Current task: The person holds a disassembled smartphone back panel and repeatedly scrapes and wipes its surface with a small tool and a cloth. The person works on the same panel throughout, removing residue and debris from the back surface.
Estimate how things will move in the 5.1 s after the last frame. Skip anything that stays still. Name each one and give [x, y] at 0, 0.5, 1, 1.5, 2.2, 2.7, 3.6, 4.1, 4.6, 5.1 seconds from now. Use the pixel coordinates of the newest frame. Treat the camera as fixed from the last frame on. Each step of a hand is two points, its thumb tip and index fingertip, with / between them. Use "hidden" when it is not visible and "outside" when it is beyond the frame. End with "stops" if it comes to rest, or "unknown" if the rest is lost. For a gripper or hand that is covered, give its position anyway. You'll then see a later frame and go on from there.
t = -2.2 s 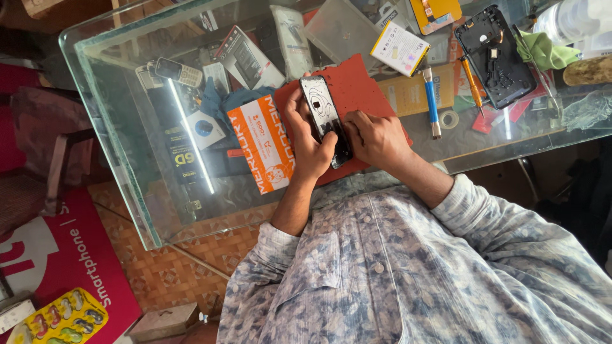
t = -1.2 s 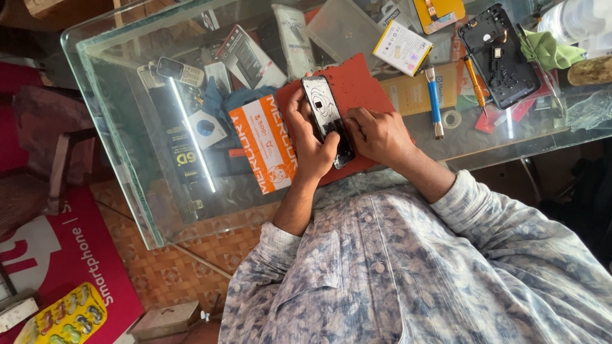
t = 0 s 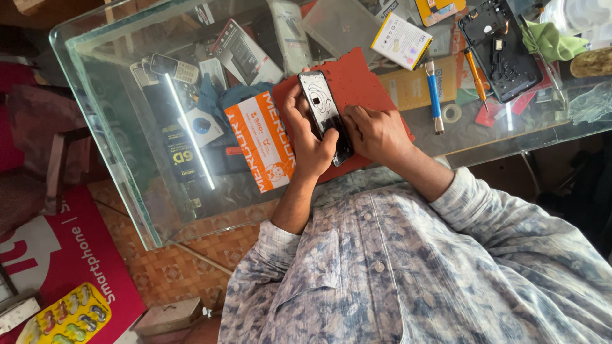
right hand: [349, 120]/[348, 116] [349, 121]/[348, 117] [344, 111]/[345, 107] [343, 111]/[344, 109] [343, 113]/[344, 110] [341, 109]/[343, 106] [328, 77]/[328, 74] [327, 78]/[326, 70] [339, 106]/[338, 99] [351, 131]/[346, 122]

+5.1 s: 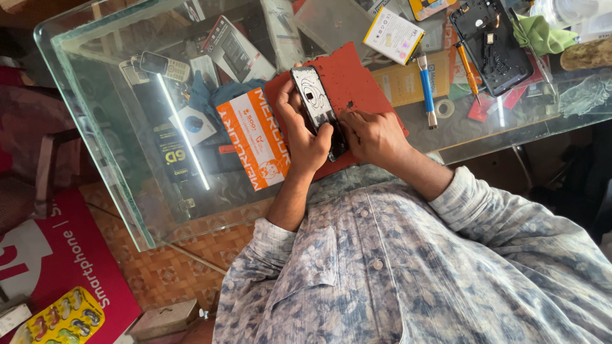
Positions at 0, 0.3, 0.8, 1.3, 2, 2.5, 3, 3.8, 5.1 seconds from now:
right hand: [348, 128]/[342, 119] [352, 125]/[350, 119] [351, 127]/[348, 122] [356, 138]/[351, 129] [355, 129]/[350, 122] [354, 134]/[350, 124] [363, 145]/[357, 137] [362, 146]/[356, 138] [359, 137]/[353, 129]

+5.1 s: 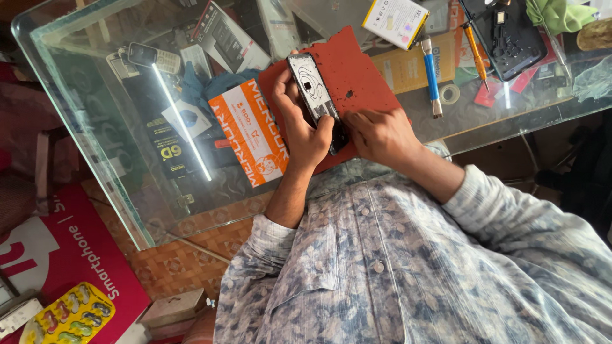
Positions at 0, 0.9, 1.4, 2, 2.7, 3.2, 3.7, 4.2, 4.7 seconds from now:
silver and black smartphone panel: [317, 102] [299, 98] [290, 101] [300, 112] [307, 119] [307, 119] [306, 120] [306, 120] [308, 127]
small brownish squeeze bottle with nozzle: [596, 35] [596, 35] [596, 35] outside [394, 125] [394, 125] [420, 125] outside outside
left hand: [323, 115]/[291, 67] [306, 107]/[287, 92] [307, 108]/[275, 90] [315, 114]/[296, 87] [323, 118]/[311, 96] [323, 118]/[312, 96] [322, 118]/[312, 95] [324, 121]/[314, 97] [328, 122]/[315, 97]
right hand: [354, 128]/[348, 119] [393, 99]/[386, 80] [569, 79]/outside [584, 48]/outside [385, 136]/[390, 105] [386, 135]/[390, 107] [416, 135]/[422, 103] [610, 70]/outside [420, 102]/[422, 88]

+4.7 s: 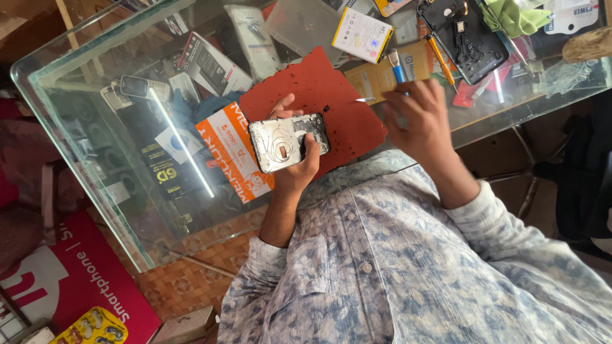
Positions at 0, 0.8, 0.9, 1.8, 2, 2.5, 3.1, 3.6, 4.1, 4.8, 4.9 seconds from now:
small metal scraper blade: [365, 99] [329, 112] hidden hidden hidden hidden hidden hidden hidden hidden hidden
right hand: [396, 108]/[395, 95] [336, 118]/[336, 108] [328, 117]/[332, 110] [329, 117]/[333, 113] [330, 117]/[333, 114] [329, 119]/[332, 115] [330, 118]/[332, 114] [331, 120]/[333, 116] [330, 121]/[331, 116] [322, 122]/[325, 117] [321, 122]/[324, 118]

